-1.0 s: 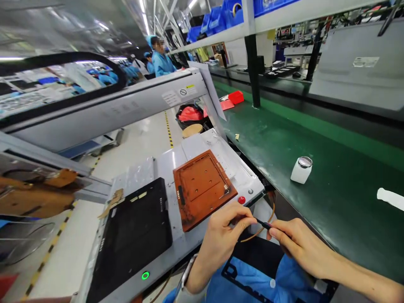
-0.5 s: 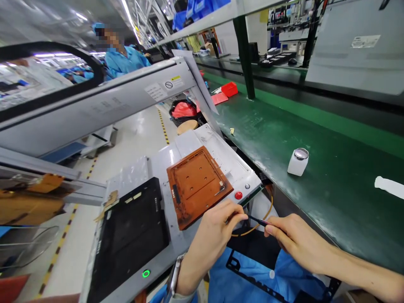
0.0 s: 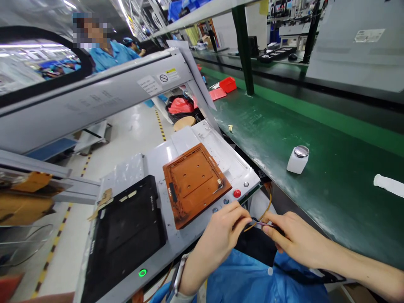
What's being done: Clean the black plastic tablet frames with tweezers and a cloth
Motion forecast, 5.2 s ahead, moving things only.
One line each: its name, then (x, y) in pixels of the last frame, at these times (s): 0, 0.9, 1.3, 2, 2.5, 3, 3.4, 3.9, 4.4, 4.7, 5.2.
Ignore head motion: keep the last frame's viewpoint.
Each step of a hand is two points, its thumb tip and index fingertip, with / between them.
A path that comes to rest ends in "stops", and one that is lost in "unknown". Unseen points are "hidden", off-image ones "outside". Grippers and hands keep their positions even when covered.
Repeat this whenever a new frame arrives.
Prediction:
black plastic tablet frame: (281, 251) (284, 253) (289, 245) (287, 249) (288, 249) (284, 237) (286, 246) (285, 243) (284, 246) stops
tweezers with pink end: (266, 224) (279, 196) (285, 184) (279, 187) (280, 185) (288, 176) (284, 180) (285, 179) (284, 181) (287, 182) (291, 185)
left hand: (248, 218)/(249, 226) (262, 203)/(267, 203) (251, 211)/(257, 215) (248, 202)/(252, 202) (261, 200)/(263, 205) (229, 204)/(230, 207) (238, 189)/(240, 197) (230, 203)/(234, 207) (237, 197)/(239, 200) (238, 206)/(240, 207) (240, 202)/(244, 203)
right hand: (262, 224)/(266, 237) (272, 201)/(272, 219) (280, 188)/(276, 203) (277, 189)/(274, 204) (277, 187)/(275, 202) (284, 180)/(281, 193) (281, 182)/(280, 196) (281, 181)/(280, 194) (281, 183)/(280, 198) (283, 183)/(281, 200) (287, 187)/(284, 205)

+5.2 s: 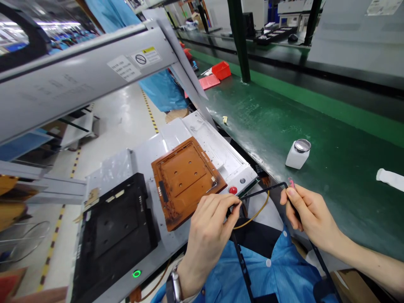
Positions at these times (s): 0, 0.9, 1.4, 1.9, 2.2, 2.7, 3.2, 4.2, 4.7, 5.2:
black plastic tablet frame: (283, 252) (283, 256) (285, 255) (273, 223) (284, 246) (286, 257) (287, 263) (284, 265) (285, 266) (284, 260)
tweezers with pink end: (292, 184) (292, 184) (293, 186) (280, 182) (287, 221) (284, 220) (285, 212) (278, 209) (277, 210) (280, 207)
left hand: (235, 203)/(239, 205) (231, 208)/(235, 212) (236, 203)/(242, 208) (247, 211)/(253, 219) (257, 211)/(261, 217) (260, 210)/(266, 212) (253, 205)/(256, 215) (241, 203)/(244, 206) (239, 225)/(241, 233) (243, 202)/(246, 204)
right hand: (287, 187)/(283, 205) (288, 188)/(284, 204) (288, 192)/(283, 208) (278, 198)/(277, 178) (279, 208)/(279, 218) (285, 211)/(290, 226) (285, 211)/(294, 226) (276, 206)/(287, 221) (277, 208)/(285, 224) (278, 204)/(288, 220)

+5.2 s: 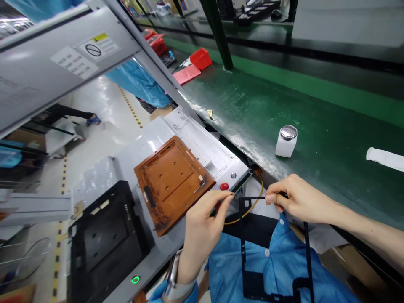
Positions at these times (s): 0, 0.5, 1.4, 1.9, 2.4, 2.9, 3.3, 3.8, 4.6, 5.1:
black plastic tablet frame: (276, 251) (274, 248) (269, 239) (264, 226) (274, 230) (267, 235) (268, 236) (269, 232) (264, 224) (261, 223)
tweezers with pink end: (270, 199) (272, 187) (278, 175) (277, 190) (278, 197) (282, 194) (281, 192) (279, 199) (273, 187) (276, 177)
left hand: (231, 198)/(234, 200) (244, 223)/(248, 228) (235, 207)/(239, 211) (235, 199)/(239, 199) (253, 200)/(258, 199) (248, 202)/(251, 206) (245, 202)/(250, 204) (248, 201)/(251, 204) (235, 200)/(239, 203) (217, 212)/(220, 221)
right hand: (268, 196)/(278, 211) (269, 187)/(274, 200) (273, 178)/(277, 191) (270, 192)/(283, 209) (270, 191)/(277, 208) (271, 190)/(278, 208) (270, 189)/(277, 208) (267, 194)/(273, 211) (268, 184)/(273, 199) (268, 177)/(274, 191)

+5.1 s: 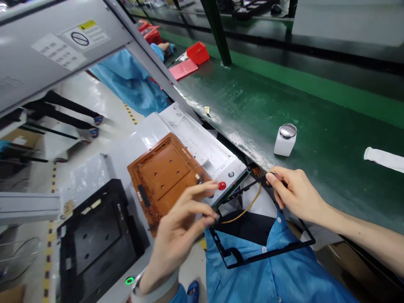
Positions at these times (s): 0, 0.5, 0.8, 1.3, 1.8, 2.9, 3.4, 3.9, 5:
black plastic tablet frame: (259, 223) (262, 224) (265, 220) (258, 239) (259, 248) (278, 256) (244, 214) (275, 136) (266, 143)
tweezers with pink end: (275, 177) (275, 182) (282, 170) (280, 175) (282, 173) (270, 183) (279, 175) (288, 174) (303, 157)
left hand: (214, 213)/(217, 221) (233, 199)/(242, 197) (219, 211)/(224, 214) (221, 202)/(226, 204) (218, 205)/(222, 208) (255, 214)/(255, 218) (177, 188)/(182, 184) (248, 187)/(247, 184) (245, 201)/(255, 200)
right hand: (267, 176)/(273, 191) (267, 180)/(273, 195) (270, 172)/(277, 188) (267, 175)/(272, 191) (267, 175)/(272, 189) (256, 190)/(275, 209) (258, 191)/(246, 187) (277, 179)/(266, 179) (293, 159)/(280, 178)

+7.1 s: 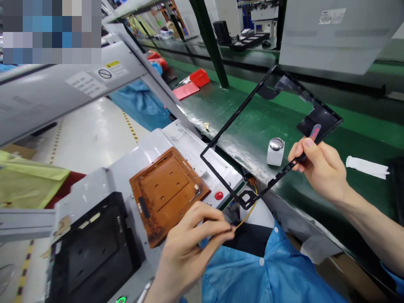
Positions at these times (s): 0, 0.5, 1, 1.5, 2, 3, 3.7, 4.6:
black plastic tablet frame: (268, 135) (268, 161) (275, 133) (270, 137) (267, 137) (255, 150) (250, 158) (249, 159)
tweezers with pink end: (313, 136) (275, 163) (280, 162) (281, 156) (282, 157) (275, 165) stops
left hand: (232, 234)/(233, 240) (238, 222)/(245, 220) (257, 211)/(263, 211) (260, 223)/(263, 229) (254, 207)/(259, 210) (261, 214)/(259, 221) (226, 202)/(230, 202) (238, 212)/(238, 218)
right hand: (301, 138)/(295, 159) (262, 180)/(267, 181) (274, 173)/(274, 186) (277, 168)/(274, 183) (280, 166)/(277, 183) (275, 173)/(274, 190) (276, 176)/(279, 192) (279, 176)/(285, 191)

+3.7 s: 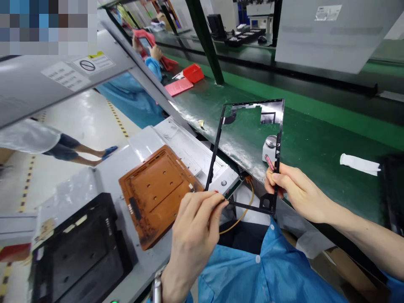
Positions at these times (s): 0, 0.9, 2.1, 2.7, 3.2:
black plastic tablet frame: (245, 156) (244, 157) (323, 176) stops
tweezers with pink end: (270, 164) (272, 164) (343, 192) (374, 196) (353, 188)
left hand: (221, 201)/(225, 201) (232, 212)/(232, 218) (282, 207)/(280, 201) unknown
right hand: (272, 174)/(274, 190) (275, 175)/(281, 189) (343, 195)/(345, 190) (368, 196)/(369, 213) (339, 190)/(337, 196)

